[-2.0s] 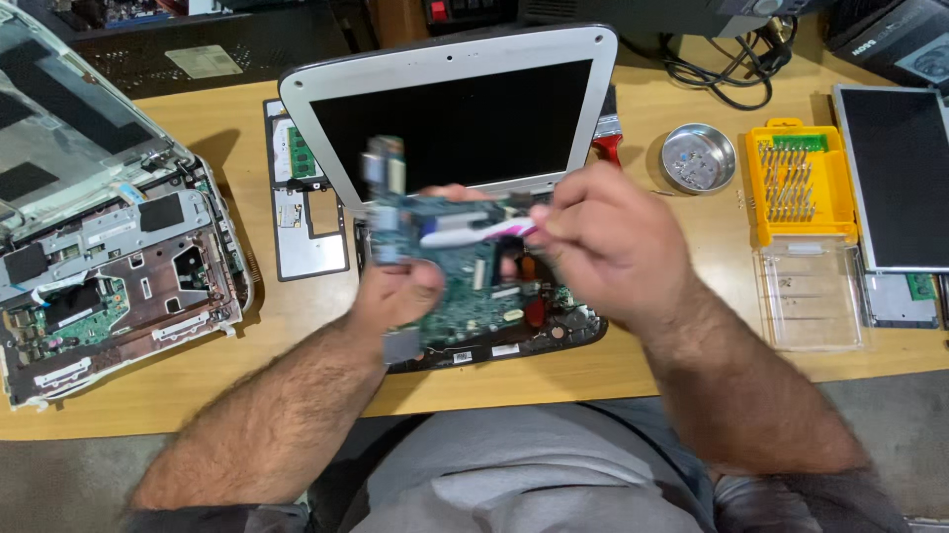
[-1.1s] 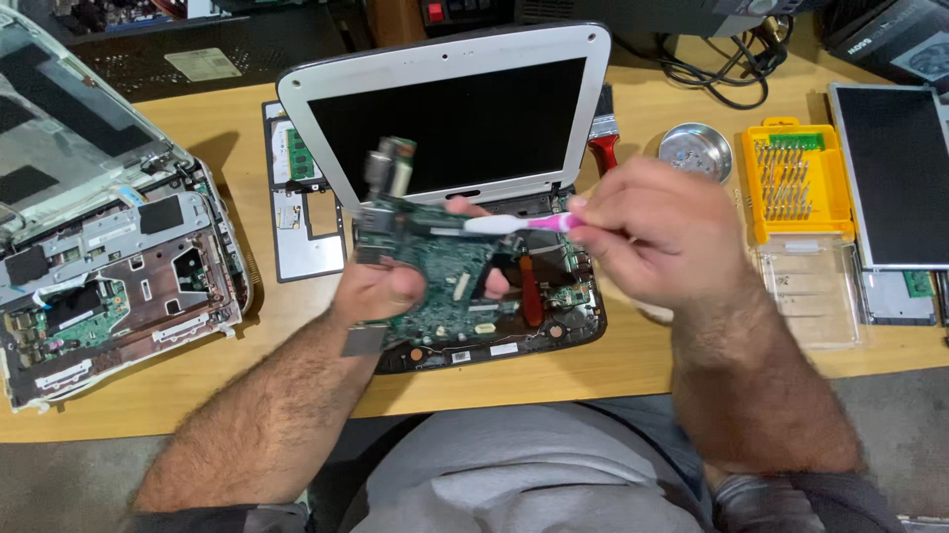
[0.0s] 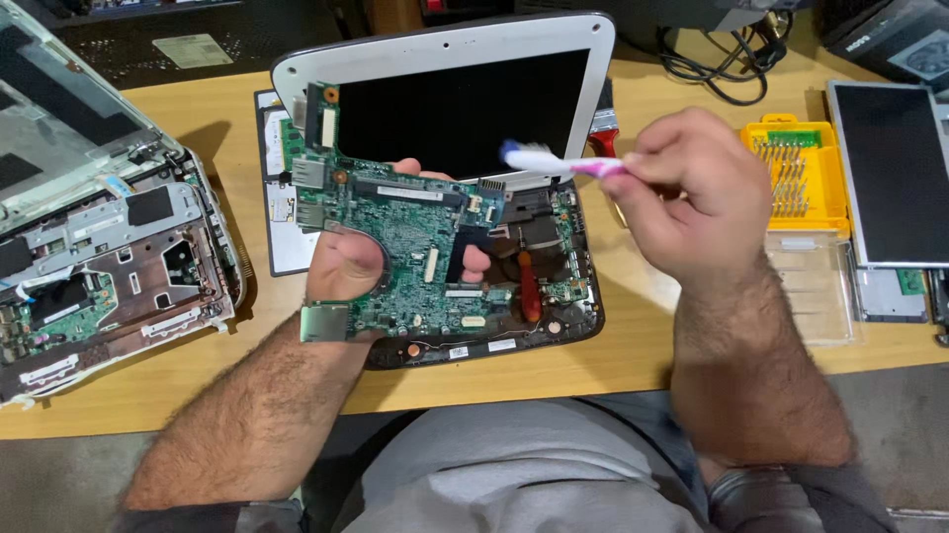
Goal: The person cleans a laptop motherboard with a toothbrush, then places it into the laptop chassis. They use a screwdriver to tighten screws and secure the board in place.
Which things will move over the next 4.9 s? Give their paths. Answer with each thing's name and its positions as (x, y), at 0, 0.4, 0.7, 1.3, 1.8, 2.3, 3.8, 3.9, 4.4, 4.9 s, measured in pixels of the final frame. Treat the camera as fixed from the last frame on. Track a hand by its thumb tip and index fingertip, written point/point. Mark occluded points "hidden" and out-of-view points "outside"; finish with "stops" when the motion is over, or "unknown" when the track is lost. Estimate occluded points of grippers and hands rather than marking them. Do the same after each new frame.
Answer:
green laptop motherboard: (412, 249) (415, 252) (411, 256) (413, 279) (419, 298) (413, 306) (407, 310) (400, 311) (421, 310) (426, 265)
pink and white toothbrush: (590, 166) (559, 222) (560, 220) (599, 242) (561, 259) (541, 263) (540, 273) (549, 258) (550, 275) (596, 167)
left hand: (354, 255)/(416, 171) (361, 257)/(433, 173) (359, 267)/(426, 183) (363, 276)/(454, 213) (369, 282)/(470, 241) (360, 274)/(470, 247) (339, 280)/(464, 257) (352, 280)/(447, 261) (389, 279)/(480, 267) (374, 270)/(449, 187)
right hand: (599, 177)/(631, 181) (580, 239)/(590, 230) (575, 235)/(594, 227) (601, 261)/(600, 237) (565, 268)/(558, 257) (541, 282)/(545, 257) (539, 291)/(540, 270) (550, 263)/(553, 255) (551, 292)/(546, 274) (592, 177)/(589, 170)

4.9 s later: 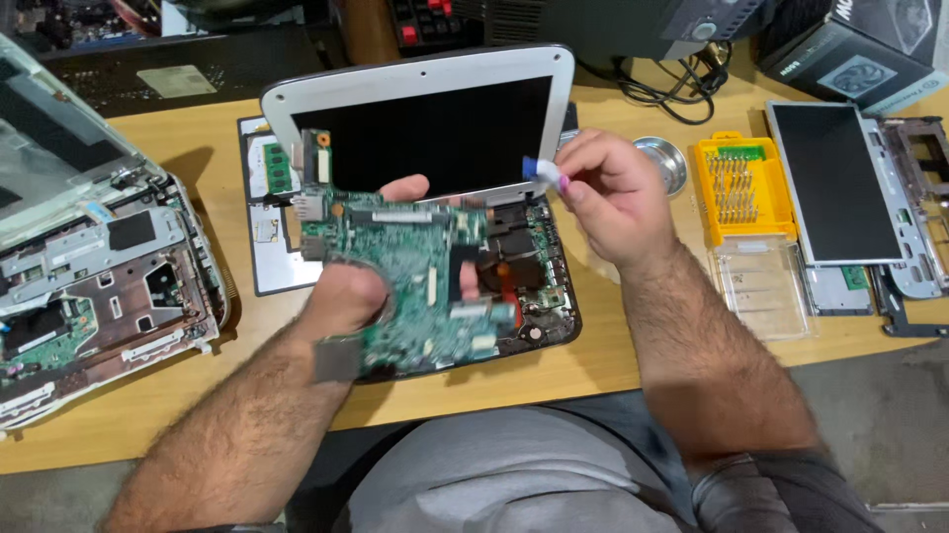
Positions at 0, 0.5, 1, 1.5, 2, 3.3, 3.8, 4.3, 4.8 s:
green laptop motherboard: (411, 274) (409, 244) (407, 244) (413, 247) (408, 249) (383, 243) (397, 240) stops
pink and white toothbrush: (564, 182) (515, 224) (495, 244) (493, 254) (504, 225) (483, 229) stops
left hand: (363, 278)/(430, 202) (373, 258)/(406, 172) (371, 253)/(398, 176) (383, 257)/(404, 181) (375, 253)/(395, 189) (428, 299)/(345, 207) (430, 291)/(362, 217) (429, 288)/(349, 211) (426, 289)/(356, 206)
right hand: (561, 191)/(557, 185) (523, 233)/(532, 220) (507, 252)/(514, 249) (509, 261)/(514, 266) (517, 231)/(530, 244) (507, 250)/(506, 245) (499, 247)/(505, 245) (499, 254)/(504, 255) (501, 256)/(514, 256)

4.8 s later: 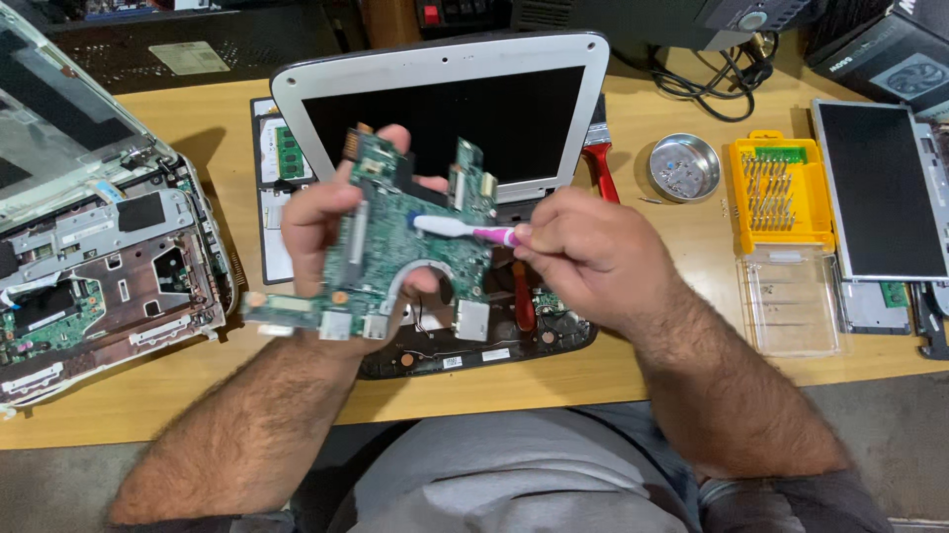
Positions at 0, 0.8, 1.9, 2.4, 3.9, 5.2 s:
green laptop motherboard: (400, 237) (390, 230) (386, 224) (387, 226) (393, 254) (393, 249)
pink and white toothbrush: (495, 234) (499, 229) (525, 224) (518, 222) (542, 236) (535, 241)
left hand: (434, 295)/(363, 205) (422, 291)/(344, 198) (340, 229)/(363, 123) (350, 237)/(374, 131) (360, 278)/(406, 165) (355, 271)/(401, 162)
right hand: (516, 258)/(529, 259) (516, 251)/(525, 249) (559, 220)/(550, 213) (531, 221)/(533, 227) (554, 237)/(573, 239) (551, 243)/(567, 248)

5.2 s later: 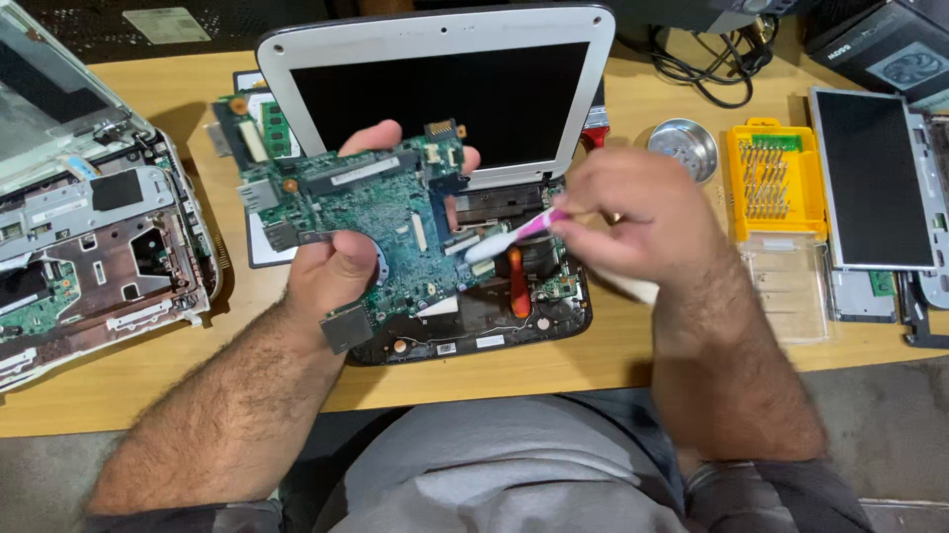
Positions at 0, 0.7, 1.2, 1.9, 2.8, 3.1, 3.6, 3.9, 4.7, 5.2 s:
green laptop motherboard: (393, 230) (361, 207) (363, 211) (366, 211) (359, 200) (367, 198) (372, 198) (388, 202) (383, 192) (382, 193)
pink and white toothbrush: (537, 225) (543, 208) (520, 221) (516, 243) (509, 234) (511, 272) (526, 225) (539, 207) (527, 195) (517, 209)
left hand: (355, 251)/(401, 139) (310, 223)/(353, 106) (315, 230)/(360, 112) (308, 216)/(368, 113) (304, 209)/(347, 102) (328, 214)/(352, 98) (318, 216)/(347, 92) (337, 222)/(362, 98) (378, 224)/(429, 156) (390, 234)/(414, 158)
right hand: (553, 227)/(568, 233) (556, 218)/(572, 208) (528, 231)/(539, 224) (528, 248)/(542, 253) (518, 245)/(526, 230) (528, 275)/(522, 266) (531, 237)/(529, 211) (546, 222)/(557, 209) (539, 211)/(545, 208) (529, 220)/(531, 223)

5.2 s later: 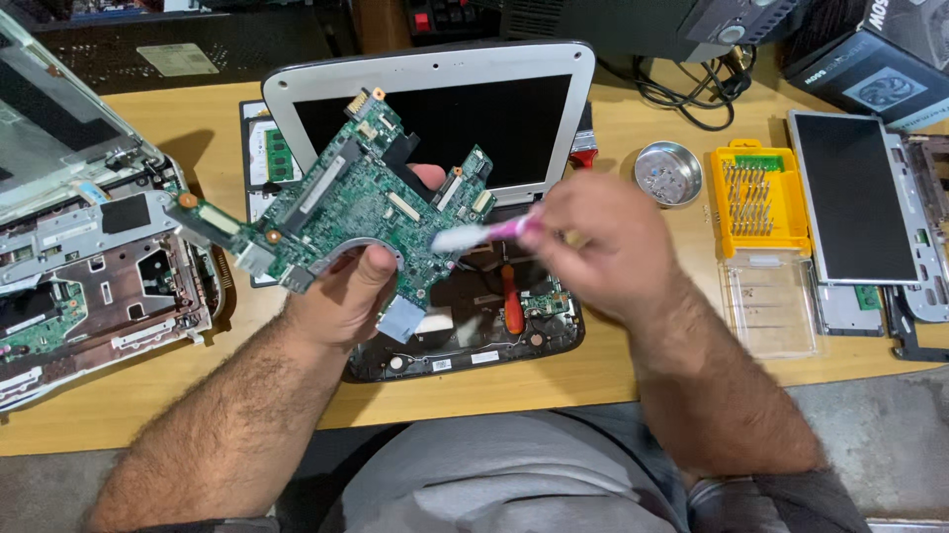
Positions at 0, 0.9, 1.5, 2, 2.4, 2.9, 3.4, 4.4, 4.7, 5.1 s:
green laptop motherboard: (378, 216) (382, 224) (373, 226) (362, 219) (350, 218) (330, 215) (323, 209) (383, 231) (398, 236) (407, 248)
pink and white toothbrush: (509, 230) (518, 225) (489, 258) (512, 219) (491, 248) (482, 262) (475, 268) (496, 247) (528, 241) (485, 242)
left hand: (386, 255)/(409, 183) (391, 261)/(411, 184) (395, 272)/(414, 188) (388, 265)/(397, 176) (375, 261)/(374, 167) (359, 260)/(374, 173) (358, 246)/(349, 158) (402, 298)/(403, 290) (405, 282)/(450, 206) (434, 274)/(409, 173)
right hand: (519, 240)/(522, 243) (529, 234)/(528, 233) (507, 269)/(510, 272) (525, 231)/(538, 242) (507, 264)/(513, 269) (497, 276)/(511, 281) (490, 285)/(503, 286) (513, 262)/(524, 268) (539, 252)/(555, 249) (496, 263)/(518, 269)

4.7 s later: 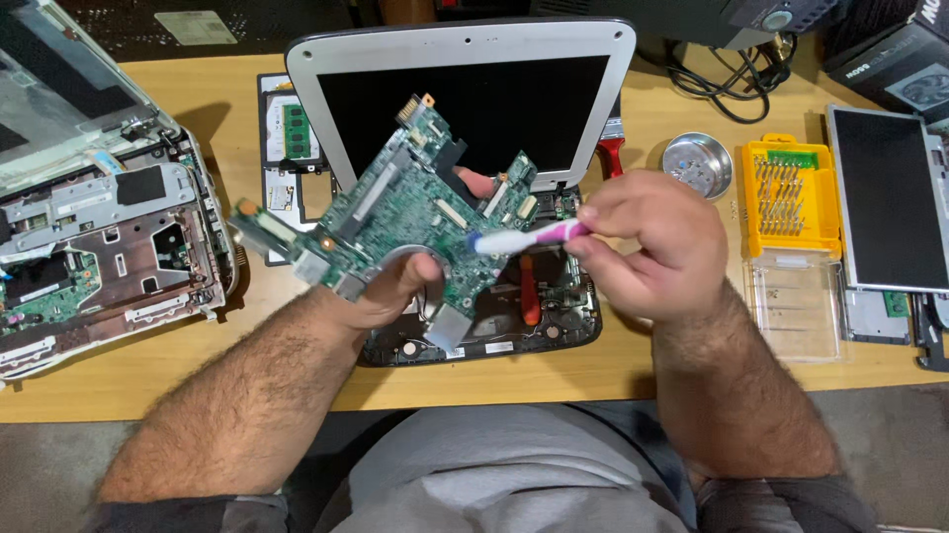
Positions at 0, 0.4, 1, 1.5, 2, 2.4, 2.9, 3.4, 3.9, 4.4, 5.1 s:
green laptop motherboard: (423, 222) (429, 235) (470, 266) (484, 275) (487, 336) (478, 381) (477, 375) (493, 345) (498, 304) (487, 365) (473, 379)
pink and white toothbrush: (555, 232) (509, 232) (553, 223) (520, 231) (532, 261) (520, 284) (537, 266) (515, 270) (523, 243) (555, 236) (543, 258)
left hand: (430, 271)/(476, 193) (456, 263)/(434, 157) (463, 267)/(490, 182) (485, 283)/(517, 272) (482, 351)/(539, 349) (467, 387)/(546, 354) (475, 381)/(546, 349) (489, 361)/(543, 353) (498, 312)/(533, 274) (470, 375)/(557, 341) (464, 382)/(541, 363)
right hand: (566, 245)/(583, 242) (519, 254)/(542, 262) (575, 237)/(578, 218) (547, 240)/(546, 230) (555, 262)/(557, 253) (539, 279)/(538, 276) (563, 257)/(562, 243) (541, 260)/(533, 250) (541, 237)/(549, 230) (577, 228)/(586, 208) (559, 254)/(565, 235)

